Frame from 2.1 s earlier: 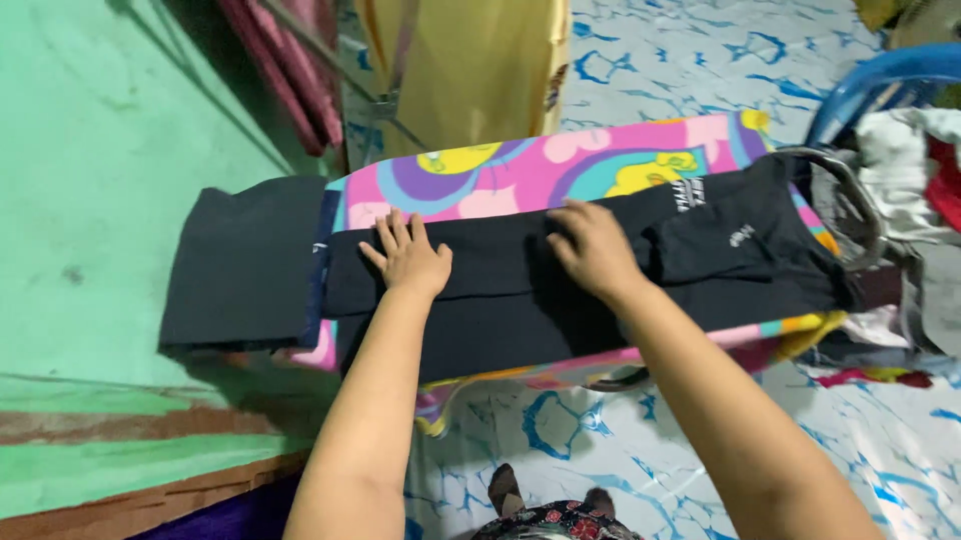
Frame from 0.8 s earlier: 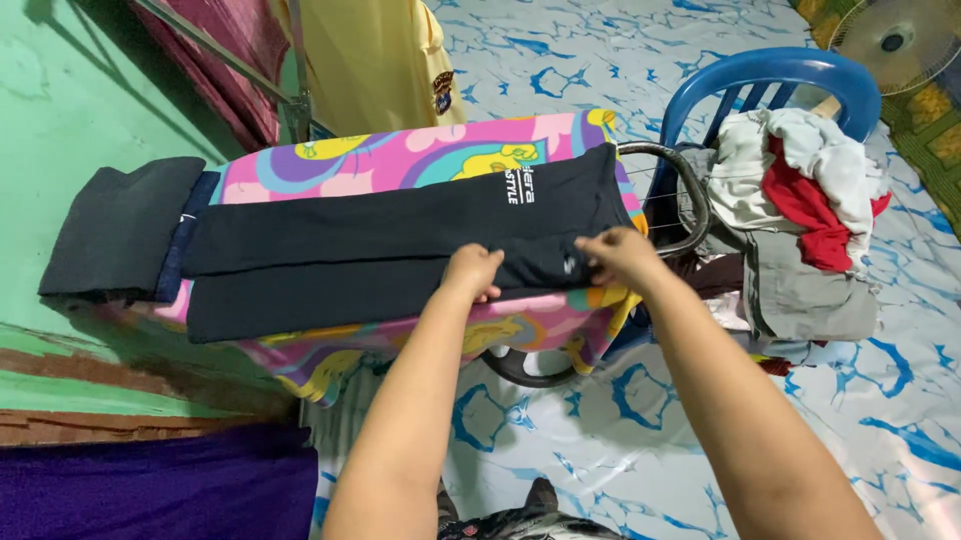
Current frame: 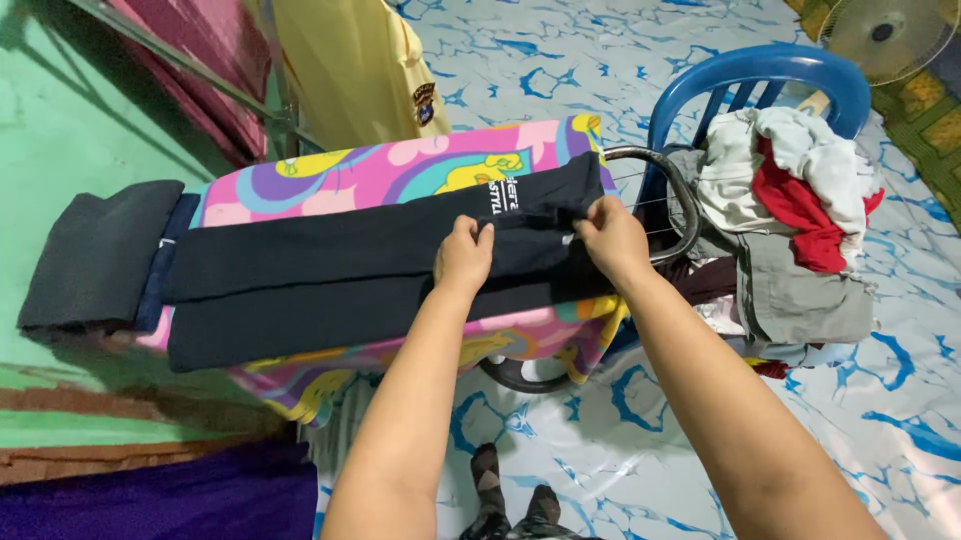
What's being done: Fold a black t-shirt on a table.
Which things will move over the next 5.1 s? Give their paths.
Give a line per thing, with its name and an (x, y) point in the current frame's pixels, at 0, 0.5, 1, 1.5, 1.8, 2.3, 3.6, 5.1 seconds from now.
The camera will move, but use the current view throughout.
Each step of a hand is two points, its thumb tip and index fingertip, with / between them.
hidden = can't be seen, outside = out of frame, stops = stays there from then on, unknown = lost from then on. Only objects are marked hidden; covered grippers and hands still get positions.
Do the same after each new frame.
black t-shirt with white lettering: (398, 267) (404, 243) (398, 234) (396, 241) (396, 241) (396, 241) (412, 257) (407, 243)
left hand: (490, 221)/(478, 227) (458, 175)/(456, 174) (468, 178)/(458, 178) (459, 210)/(449, 179) (388, 219)/(376, 193) (345, 261)/(324, 218) (400, 216)/(393, 192) (367, 188)/(363, 191)
right hand: (578, 219)/(595, 215) (593, 154)/(617, 160) (515, 177)/(527, 146) (467, 226)/(472, 190) (438, 216)/(449, 176) (350, 282)/(339, 236) (520, 182)/(533, 163) (461, 188)/(469, 157)

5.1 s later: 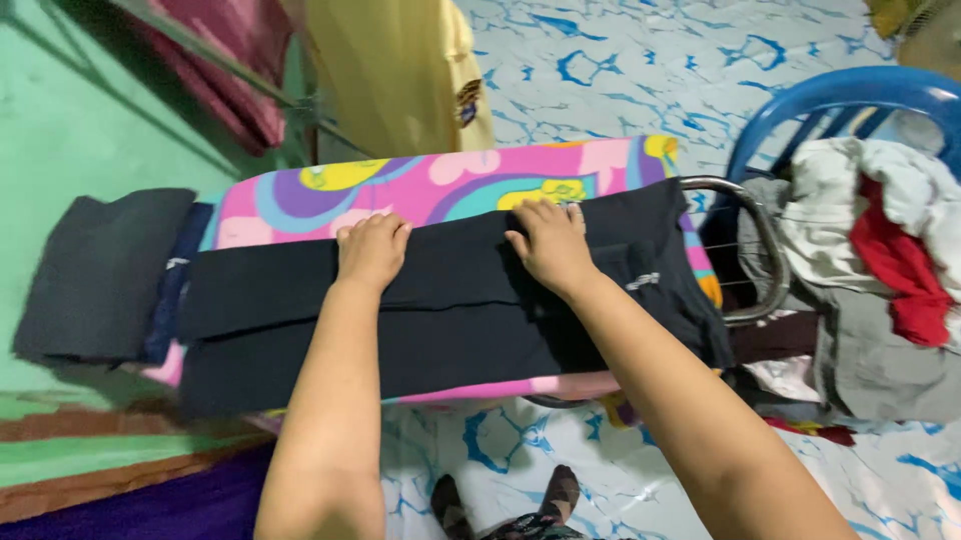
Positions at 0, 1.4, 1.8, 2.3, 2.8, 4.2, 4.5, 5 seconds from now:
black t-shirt with white lettering: (451, 305) (435, 309) (435, 309) (435, 309) (450, 329) (474, 300) (467, 296) (525, 312)
left hand: (405, 226)/(400, 226) (279, 242)/(260, 229) (295, 272)/(270, 239) (386, 285)/(365, 241) (589, 319)/(599, 280) (451, 278)/(420, 280) (463, 278)/(418, 286) (596, 287)/(558, 264)
right hand: (511, 236)/(523, 200) (316, 296)/(328, 243) (414, 282)/(430, 240) (526, 301)/(548, 259) (674, 333)/(660, 292) (539, 317)/(518, 269) (551, 325)/(528, 260) (624, 291)/(597, 241)

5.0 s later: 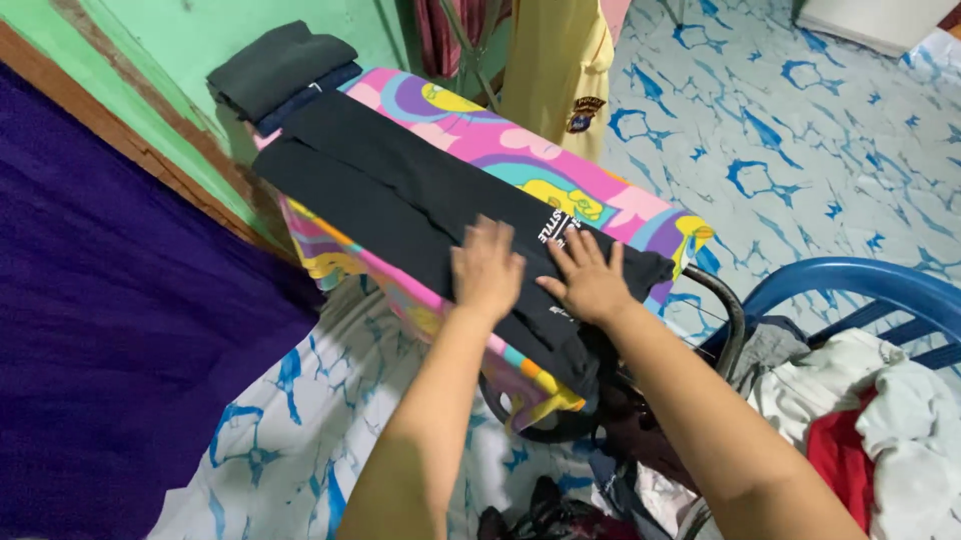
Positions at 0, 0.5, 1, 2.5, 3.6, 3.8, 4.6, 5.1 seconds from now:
black t-shirt with white lettering: (451, 228) (474, 230) (498, 236) (499, 230) (410, 199) (411, 202) (498, 244) (497, 235)
left hand: (518, 259)/(505, 224) (542, 335)/(551, 288) (540, 342)/(546, 291) (492, 305)/(501, 296) (349, 194)/(337, 203) (361, 212)/(345, 219) (498, 310)/(507, 318) (433, 231)/(432, 234)
right hand: (539, 282)/(553, 238) (593, 271)/(611, 228) (636, 235)/(621, 212) (621, 212)/(602, 206) (452, 148)/(460, 143) (462, 180)/(480, 169) (580, 255)/(593, 250) (524, 186)/(535, 172)

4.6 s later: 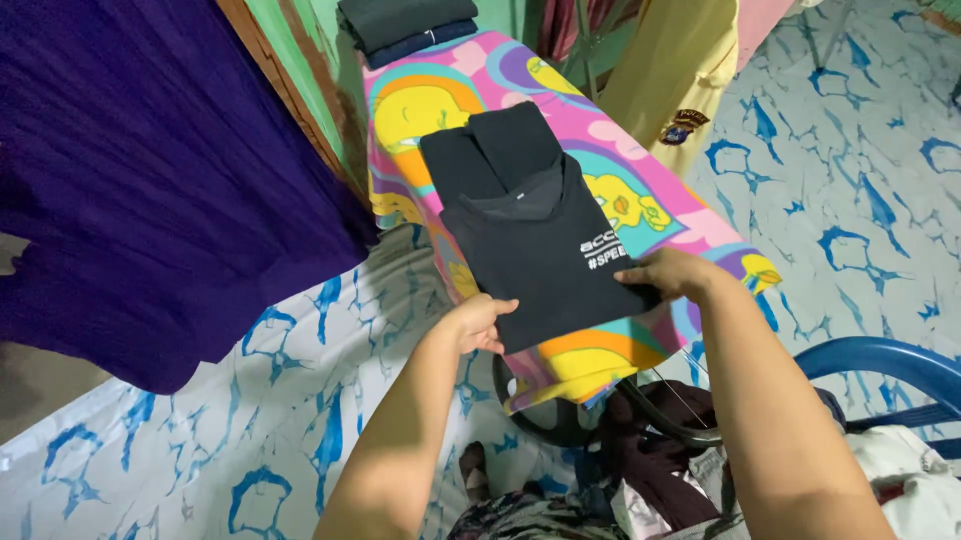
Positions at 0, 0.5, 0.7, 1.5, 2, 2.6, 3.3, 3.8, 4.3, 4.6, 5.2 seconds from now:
black t-shirt with white lettering: (538, 237) (539, 228) (546, 228) (539, 220) (535, 219) (518, 180) (515, 186) (512, 177) (512, 177) (516, 184) (519, 176)
left hand: (517, 302)/(524, 314) (479, 207)/(477, 210) (485, 194)/(473, 193) (464, 270)/(486, 229) (466, 272)/(497, 242) (471, 197)/(464, 214) (463, 201)/(450, 210) (535, 186)/(529, 155) (496, 185)/(472, 162) (489, 198)/(456, 178) (465, 176)/(453, 154)
right hand: (617, 273)/(633, 274) (582, 188)/(599, 178) (589, 184)/(581, 159) (635, 243)/(601, 209) (614, 247)/(597, 232) (575, 179)/(589, 188) (583, 189)/(590, 164) (536, 191)/(533, 162) (540, 179)/(559, 152) (561, 195)/(567, 170) (577, 164)/(577, 137)

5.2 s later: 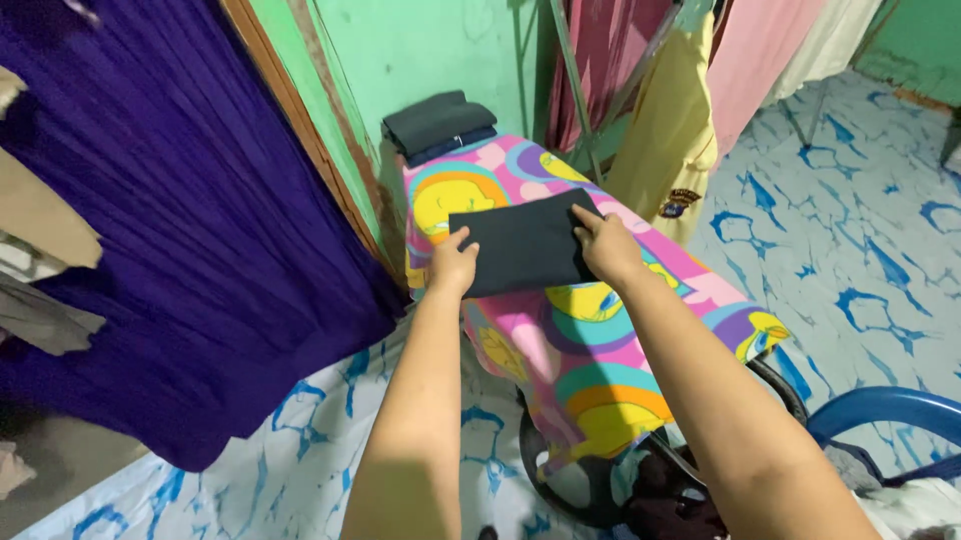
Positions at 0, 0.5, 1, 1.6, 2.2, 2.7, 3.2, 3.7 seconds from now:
black t-shirt with white lettering: (526, 243) (437, 144) (396, 93) (407, 44) (426, 82) (433, 98) stops
left hand: (477, 245)/(465, 227) (399, 156)/(383, 132) (365, 102)/(352, 85) (380, 58)/(365, 46) (410, 99)/(389, 85) (429, 84)/(422, 75) (438, 98)/(428, 90) (428, 108)/(408, 105)
right hand: (577, 231)/(574, 208) (501, 131)/(499, 102) (457, 86)/(456, 62) (457, 33)/(448, 18) (462, 62)/(463, 56) (436, 85)/(432, 74) (445, 100)/(446, 91) (448, 102)/(452, 91)

